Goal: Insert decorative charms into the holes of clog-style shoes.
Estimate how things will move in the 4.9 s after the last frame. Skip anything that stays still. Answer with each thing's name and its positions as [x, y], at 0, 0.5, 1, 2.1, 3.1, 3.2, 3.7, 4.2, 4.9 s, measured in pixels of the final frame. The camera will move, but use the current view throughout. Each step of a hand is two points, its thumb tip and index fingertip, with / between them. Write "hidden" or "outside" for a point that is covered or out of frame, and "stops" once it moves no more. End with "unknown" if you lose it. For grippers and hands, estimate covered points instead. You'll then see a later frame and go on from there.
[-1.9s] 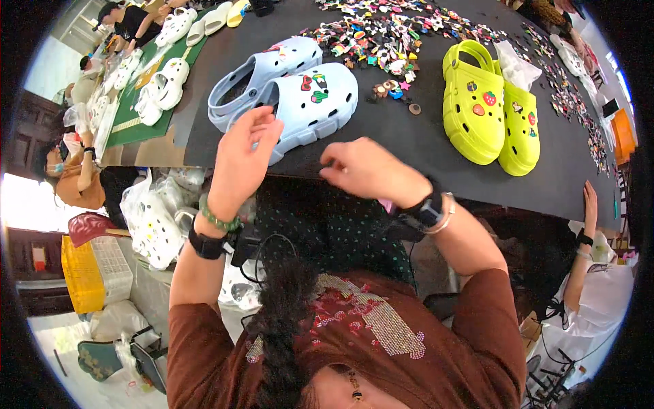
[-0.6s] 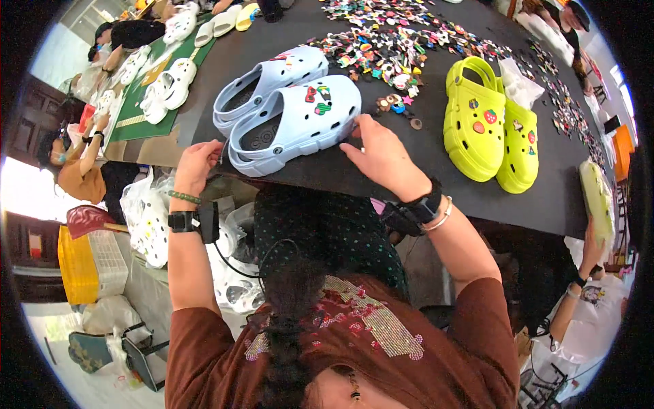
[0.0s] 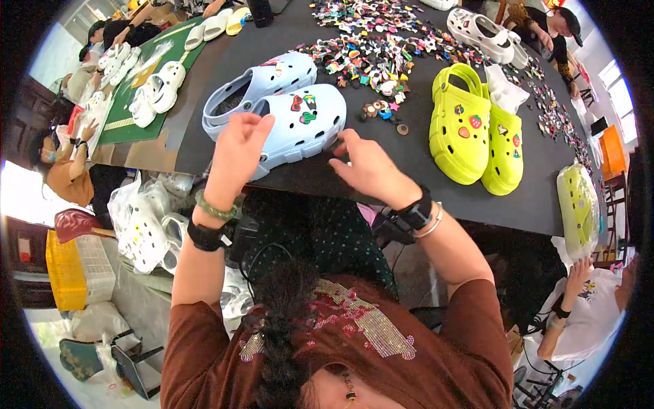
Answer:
light blue clog: [289, 128] [292, 128] [283, 130] [285, 144] [281, 146] [276, 147] [279, 141] [268, 144] [246, 139]
teal shoe charm: hidden hidden hidden [337, 98] [325, 121] [322, 121] [322, 117] [265, 113] [265, 113]
left hand: [268, 121]/[261, 122] [305, 98]/[311, 102] [305, 114]/[311, 104] [308, 130]/[319, 123] [317, 135]/[322, 135] [312, 131]/[320, 127] [309, 121]/[320, 117] [273, 99]/[286, 121] [241, 102]/[216, 103]
right hand: [336, 159]/[344, 141] [379, 83]/[381, 80] [364, 94]/[367, 82] [351, 99]/[345, 91] [338, 116]/[335, 105] [336, 113]/[331, 96] [336, 117]/[328, 88] [311, 158]/[315, 101] [327, 118]/[328, 101]

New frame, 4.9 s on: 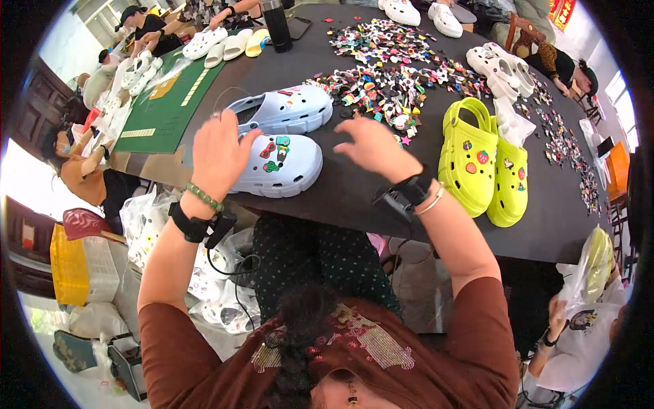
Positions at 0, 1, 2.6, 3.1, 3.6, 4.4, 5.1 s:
light blue clog: [278, 110] [283, 113] [280, 114] [272, 113] [272, 113] [278, 112] [262, 118]
teal shoe charm: [282, 141] [282, 141] [282, 141] [282, 141] [282, 141] [282, 141] [248, 140]
teal shoe charm: hidden hidden [308, 111] [305, 100] [305, 100] [305, 100] [289, 105]
left hand: [257, 130]/[233, 130] [288, 100]/[284, 103] [292, 108]/[287, 109] [260, 116]/[252, 119] [187, 133]/[189, 135] [223, 157]/[237, 125] [230, 161]/[220, 145]
right hand: [338, 149]/[340, 132] [384, 108]/[387, 97] [312, 111]/[316, 85] [355, 160]/[356, 146] [359, 174]/[360, 171] stops

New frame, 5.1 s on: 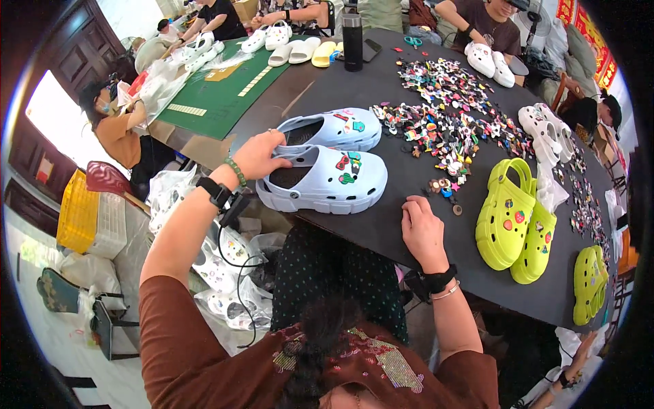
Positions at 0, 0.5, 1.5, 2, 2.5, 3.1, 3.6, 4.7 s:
light blue clog: [322, 179] [324, 178] [258, 78] [257, 88] stops
light blue clog: [329, 131] [327, 130] [271, 64] [283, 82] stops
lime green clog: [505, 214] [505, 214] [505, 214] [505, 214] [505, 214] [505, 214] [507, 209] [325, 189]
lime green clog stuffed with plastic: [534, 238] [534, 238] [534, 238] [534, 238] [534, 238] [532, 238] [530, 242] [365, 141]
left hand: [287, 163]/[281, 145] [296, 165]/[298, 153] [241, 73]/[230, 75] [265, 104]/[271, 98] [301, 179]/[301, 158] [327, 183]/[325, 167] [328, 184]/[326, 167] [325, 177]/[314, 164]
right hand: [406, 211]/[408, 208] [410, 209]/[411, 206] [411, 225]/[411, 216] [408, 222]/[408, 214] [415, 216]/[418, 209] [533, 225]/[538, 194] [529, 222]/[530, 191] [383, 138]/[368, 114]

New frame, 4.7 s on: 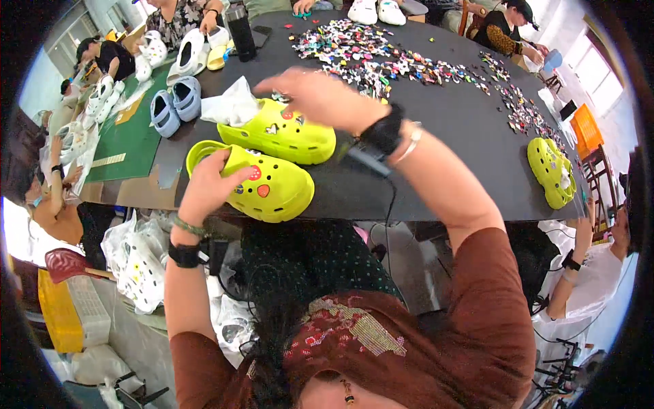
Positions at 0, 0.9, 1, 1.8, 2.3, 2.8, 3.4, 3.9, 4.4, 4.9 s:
lime green clog: [253, 182] [271, 173] [271, 171] [261, 182] [257, 186] [256, 191] [254, 195] [260, 193] [242, 187] [215, 166]
small grey-white shoe charm: hidden hidden hidden [353, 120] [287, 155] [285, 163] [283, 168] [298, 174] [269, 160] [227, 144]
left hand: [248, 170]/[235, 162] [271, 146]/[280, 147] [274, 149]/[283, 148] [268, 170]/[279, 157] [266, 179]/[272, 162] [268, 188]/[272, 170] [270, 193]/[273, 175] [281, 199]/[283, 174] [251, 174]/[255, 169] [211, 148]/[188, 151]
right hand: [289, 111]/[266, 94] [377, 145]/[388, 133] [377, 148]/[389, 136] [356, 123]/[356, 116] [289, 154]/[289, 148] [287, 160]/[283, 157] [282, 160]/[281, 159] [298, 172]/[273, 152] [302, 165]/[292, 149] [387, 164]/[389, 157]

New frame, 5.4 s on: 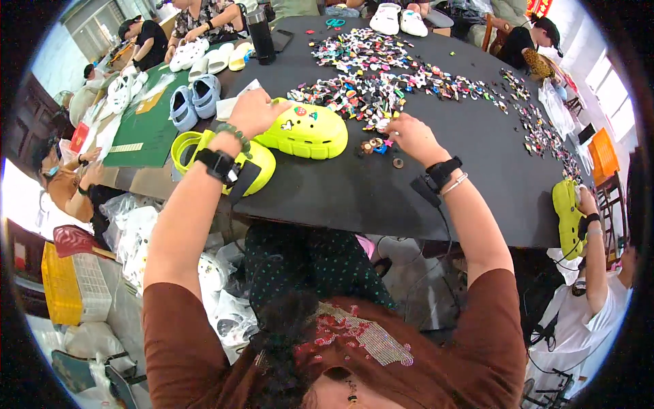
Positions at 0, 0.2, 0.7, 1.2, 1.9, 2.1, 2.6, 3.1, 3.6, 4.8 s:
lime green clog stuffed with plastic: [294, 130] [294, 130] [295, 130] [298, 130] [323, 138] [325, 138] stops
left hand: [287, 104]/[266, 104] [291, 107]/[268, 101] [298, 113]/[272, 119] [311, 115]/[293, 118] [327, 128]/[314, 137] [327, 129]/[315, 137] [329, 129]/[320, 133] stops
right hand: [394, 137]/[392, 133] [406, 141]/[407, 138] [394, 122]/[390, 121] [376, 128]/[373, 124] [359, 145]/[364, 141] [353, 148]/[360, 144] [351, 148]/[362, 145] [356, 147]/[368, 112] [353, 153]/[359, 110] [355, 151]/[357, 112]

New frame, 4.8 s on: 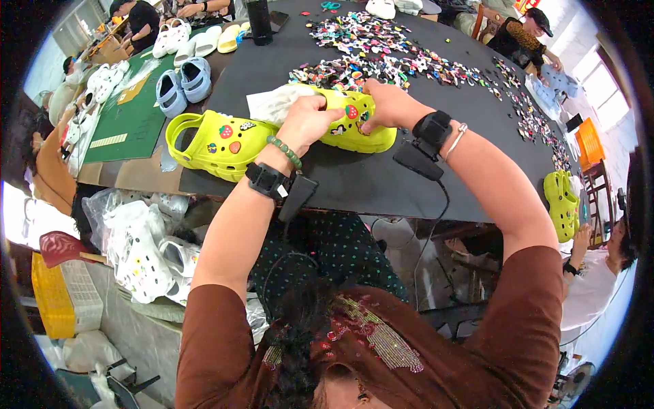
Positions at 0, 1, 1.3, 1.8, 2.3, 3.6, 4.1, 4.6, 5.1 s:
lime green clog: [221, 144] [221, 144] [221, 144] [223, 142] [248, 155] [136, 91] [119, 112] stops
lime green clog stuffed with plastic: [339, 120] [339, 119] [317, 123] [288, 115] [277, 113] [159, 71] [140, 100] stops
small grey-white shoe charm: [247, 126] [247, 126] [251, 128] [256, 132] [273, 145] hidden hidden hidden hidden
small colorful shoe charm: hidden [358, 136] [321, 130] [306, 121] [278, 119] hidden hidden hidden hidden
left hand: [342, 113]/[332, 118] [337, 125]/[321, 121] [304, 112]/[287, 102] [242, 115]/[224, 90] [261, 112]/[248, 89] [154, 91]/[145, 78] [139, 142]/[136, 135] [124, 261]/[115, 265] [129, 244]/[127, 252]
right hand: [366, 132]/[367, 92] [373, 160]/[395, 118] [341, 157]/[362, 126] [325, 148]/[342, 119] [332, 165]/[334, 147] [343, 190]/[340, 182] [345, 178]/[343, 172] [346, 168]/[345, 163] [342, 165]/[342, 160]

